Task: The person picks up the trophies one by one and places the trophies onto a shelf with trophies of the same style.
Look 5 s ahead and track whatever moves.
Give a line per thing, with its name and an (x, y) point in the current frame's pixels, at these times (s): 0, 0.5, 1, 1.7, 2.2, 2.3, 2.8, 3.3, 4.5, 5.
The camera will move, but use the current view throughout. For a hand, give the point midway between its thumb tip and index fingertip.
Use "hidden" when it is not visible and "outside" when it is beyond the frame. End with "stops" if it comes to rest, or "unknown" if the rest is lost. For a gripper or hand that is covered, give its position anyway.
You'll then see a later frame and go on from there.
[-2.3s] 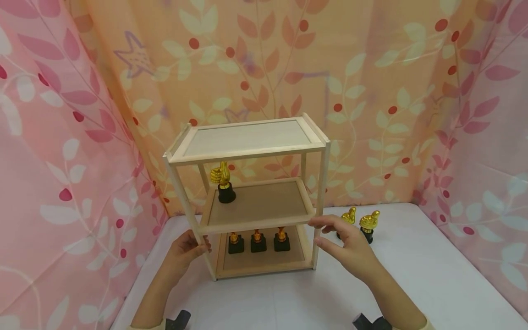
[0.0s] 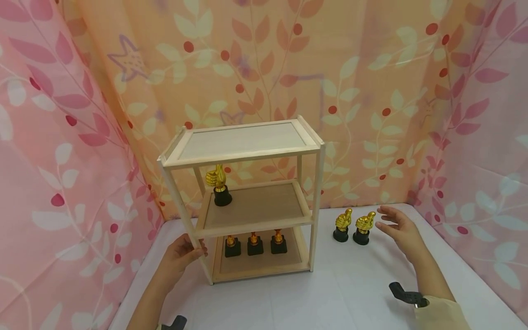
gold thumbs-up trophy with black base: (364, 229) (364, 229) (364, 229) (363, 229) (363, 228) (363, 228) (364, 228) (367, 222) (370, 203) (366, 201)
right hand: (379, 215) (374, 225) (368, 231) (365, 233) (364, 233) (364, 233) (365, 232) (368, 225) (371, 207) (368, 207)

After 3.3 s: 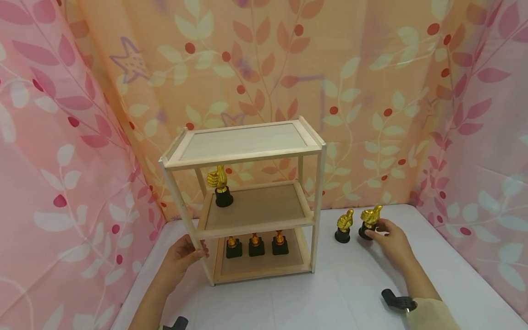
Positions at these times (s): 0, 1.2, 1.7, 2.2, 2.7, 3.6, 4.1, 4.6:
gold thumbs-up trophy with black base: (369, 223) (372, 203) (368, 201) (363, 205) (348, 215) (298, 215) (274, 199) (262, 186)
right hand: (370, 226) (373, 208) (370, 208) (364, 212) (349, 222) (298, 225) (274, 206) (261, 191)

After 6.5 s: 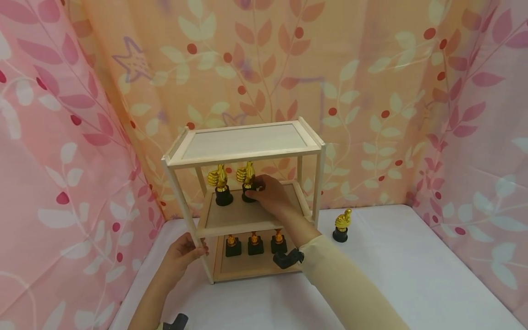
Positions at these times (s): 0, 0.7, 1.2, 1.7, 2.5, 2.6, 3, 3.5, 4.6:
right hand: (248, 186) (251, 184) (257, 184) (263, 193) (291, 219) (297, 220) (323, 217) (337, 215) (356, 205)

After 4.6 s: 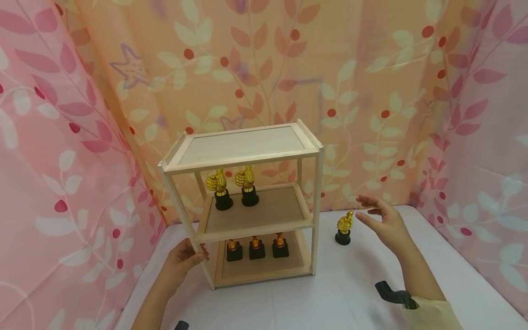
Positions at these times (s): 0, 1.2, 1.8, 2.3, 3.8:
gold thumbs-up trophy with black base: (344, 228) (344, 228) (340, 222) (339, 224) (344, 206)
right hand: (358, 206) (351, 227) (347, 233) (346, 233) (353, 218)

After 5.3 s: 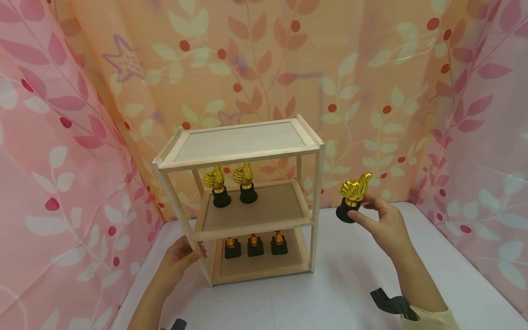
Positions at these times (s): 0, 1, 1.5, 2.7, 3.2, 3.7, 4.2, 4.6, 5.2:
gold thumbs-up trophy with black base: (351, 199) (341, 211) (320, 213) (276, 197) (272, 185) stops
right hand: (352, 207) (345, 219) (321, 222) (276, 205) (272, 190) (274, 183) stops

